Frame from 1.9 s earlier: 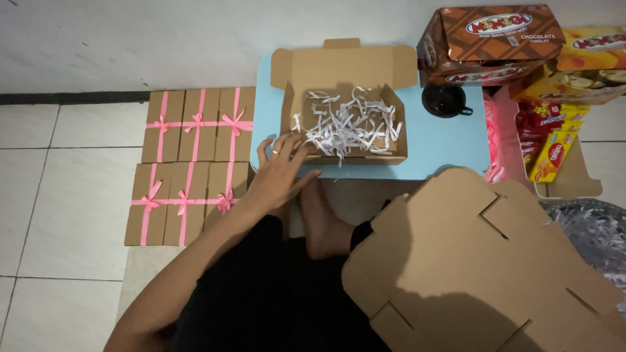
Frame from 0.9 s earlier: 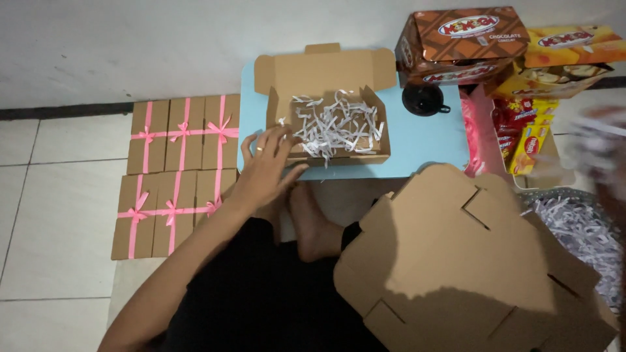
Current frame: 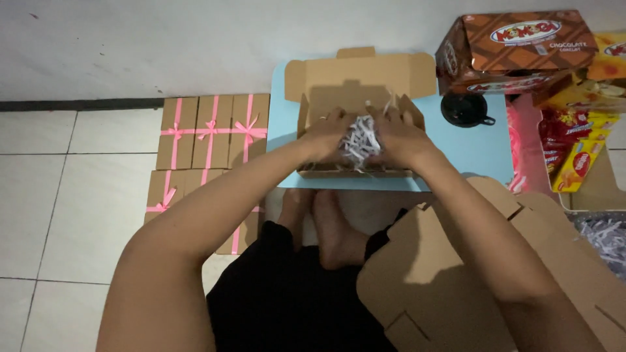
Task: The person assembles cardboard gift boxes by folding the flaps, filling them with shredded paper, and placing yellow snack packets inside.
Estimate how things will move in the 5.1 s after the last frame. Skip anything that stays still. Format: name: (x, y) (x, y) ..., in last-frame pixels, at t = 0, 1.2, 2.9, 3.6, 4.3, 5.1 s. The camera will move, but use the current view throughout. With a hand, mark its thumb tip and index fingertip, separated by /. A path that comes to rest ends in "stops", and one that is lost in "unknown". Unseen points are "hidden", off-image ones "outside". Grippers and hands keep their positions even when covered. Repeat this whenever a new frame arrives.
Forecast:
left hand: (356, 162)/(351, 116) (329, 166)/(324, 153) (352, 155)/(344, 108) (346, 168)/(347, 131) (355, 164)/(351, 134) (335, 144)/(331, 131)
right hand: (367, 160)/(369, 110) (383, 152)/(380, 137) (589, 196)/(587, 170) (365, 155)/(363, 129) (359, 153)/(363, 132) (393, 161)/(388, 145)

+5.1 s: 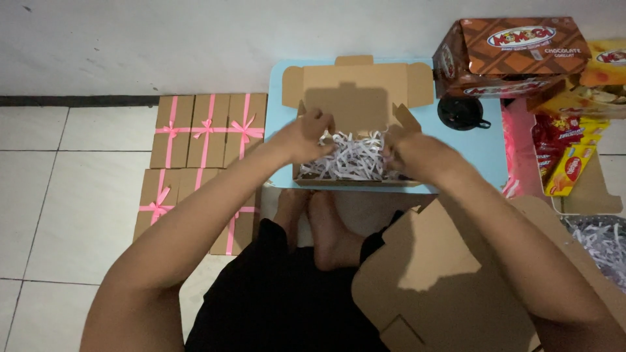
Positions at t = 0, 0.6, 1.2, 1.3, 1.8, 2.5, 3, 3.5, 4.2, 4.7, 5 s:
pile of white shredded paper: (354, 158) (356, 147) (359, 149) (361, 152) (360, 151) (364, 161) (367, 155) (364, 151) (357, 160) (354, 155) (363, 160)
left hand: (335, 149)/(331, 135) (342, 155)/(332, 124) (345, 158)/(342, 121) (346, 152)/(340, 115) (358, 161)/(353, 119) (352, 161)/(349, 128) (338, 159)/(319, 164) (346, 142)/(331, 135) (323, 158)/(326, 147) (352, 164)/(349, 131) (351, 157)/(354, 128)
right hand: (392, 167)/(387, 150) (387, 156)/(384, 131) (389, 156)/(379, 131) (393, 148)/(396, 125) (372, 151)/(380, 122) (391, 155)/(391, 141) (407, 174)/(421, 178) (391, 163)/(399, 151) (385, 177)/(381, 154) (362, 160)/(363, 135) (389, 159)/(386, 139)

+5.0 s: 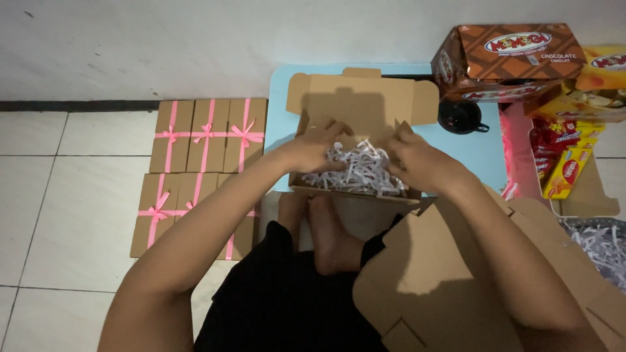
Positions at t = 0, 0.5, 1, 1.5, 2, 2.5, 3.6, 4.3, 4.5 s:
yellow Nabati snack packet: (566, 172) (566, 172) (566, 172) (577, 162) (572, 162) (575, 162) outside (359, 167) (361, 168)
left hand: (348, 165)/(350, 136) (349, 155)/(333, 161) (390, 215)/(392, 201) (390, 257)/(390, 253) (386, 257)/(383, 254) (385, 257)/(382, 253) (390, 253)/(385, 247) (317, 128)/(315, 122) (320, 143)/(325, 130)
right hand: (386, 167)/(382, 147) (397, 187)/(389, 183) (584, 148)/(597, 146) (536, 174)/(558, 170) (537, 169)/(540, 178) (533, 174)/(549, 172) outside (356, 193)/(355, 157) (360, 162)/(367, 145)

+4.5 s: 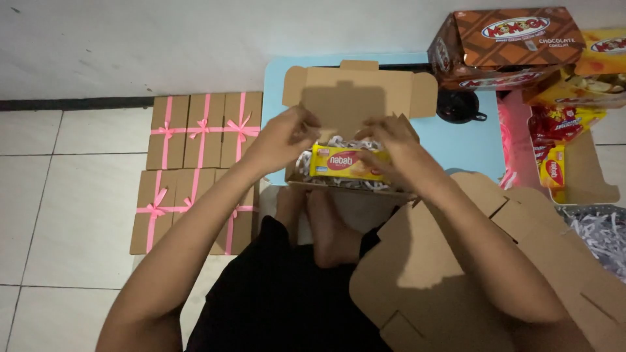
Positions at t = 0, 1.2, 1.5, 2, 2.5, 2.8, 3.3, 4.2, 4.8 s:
yellow Nabati snack packet: (349, 162) (353, 170) (353, 170) (353, 171) (353, 174) (359, 175) (362, 175) (362, 179) (361, 166)
left hand: (314, 137)/(318, 124) (341, 188)/(340, 155) (344, 185)/(343, 153) (342, 188)/(343, 147) (337, 192)/(342, 159) (337, 185)/(338, 146) (356, 179)/(350, 158) (341, 202)/(339, 153) (316, 165)/(308, 154)
right hand: (354, 156)/(361, 138) (352, 192)/(360, 156) (363, 169)/(364, 154) (361, 178)/(362, 149) (358, 179)/(363, 161) (381, 149)/(378, 136) (405, 152)/(410, 139) (387, 171)/(394, 164) (404, 179)/(412, 166)

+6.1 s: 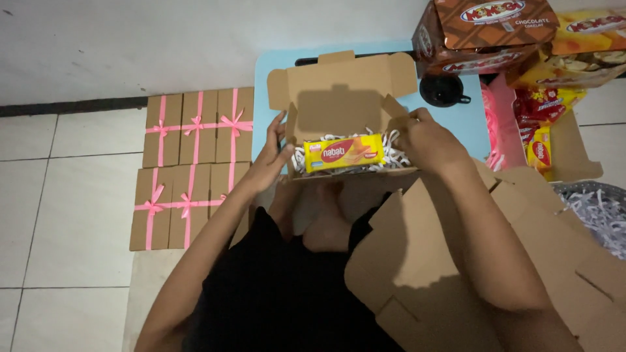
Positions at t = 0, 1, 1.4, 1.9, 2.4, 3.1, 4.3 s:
left hand: (296, 144)/(284, 112) (302, 155)/(286, 112) (300, 156)/(284, 115) (297, 156)/(285, 117) (301, 166)/(285, 120) (308, 184)/(283, 118) (307, 187)/(283, 122)
right hand: (397, 141)/(405, 131) (402, 139)/(401, 134) (405, 132)/(405, 130) (392, 142)/(393, 137) (394, 134)/(397, 131) (308, 173)/(292, 154) (301, 164)/(300, 153)

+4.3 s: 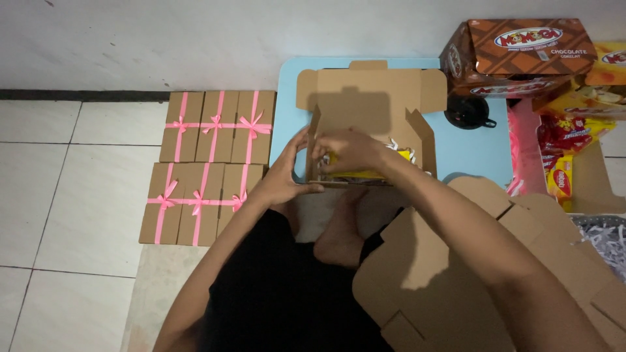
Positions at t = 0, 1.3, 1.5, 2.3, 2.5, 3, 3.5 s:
pile of white shredded paper: (399, 154) (399, 154) (399, 154) (382, 174) (378, 178) (388, 184) (372, 170)
yellow Nabati snack packet: (367, 166) (367, 166) (368, 162) (438, 118) (451, 115) (471, 112) (467, 114)
left hand: (326, 194)/(307, 127) (326, 186)/(306, 125) (319, 167)/(312, 129) (383, 175)/(384, 148) (387, 161)/(392, 148) (407, 177)/(410, 164) (436, 192)/(427, 183)
right hand: (320, 170)/(320, 159) (363, 143)/(365, 135) (375, 172)/(377, 150) (437, 134)/(440, 118) (450, 128)/(452, 118) (462, 124)/(467, 113) (456, 125)/(464, 117)

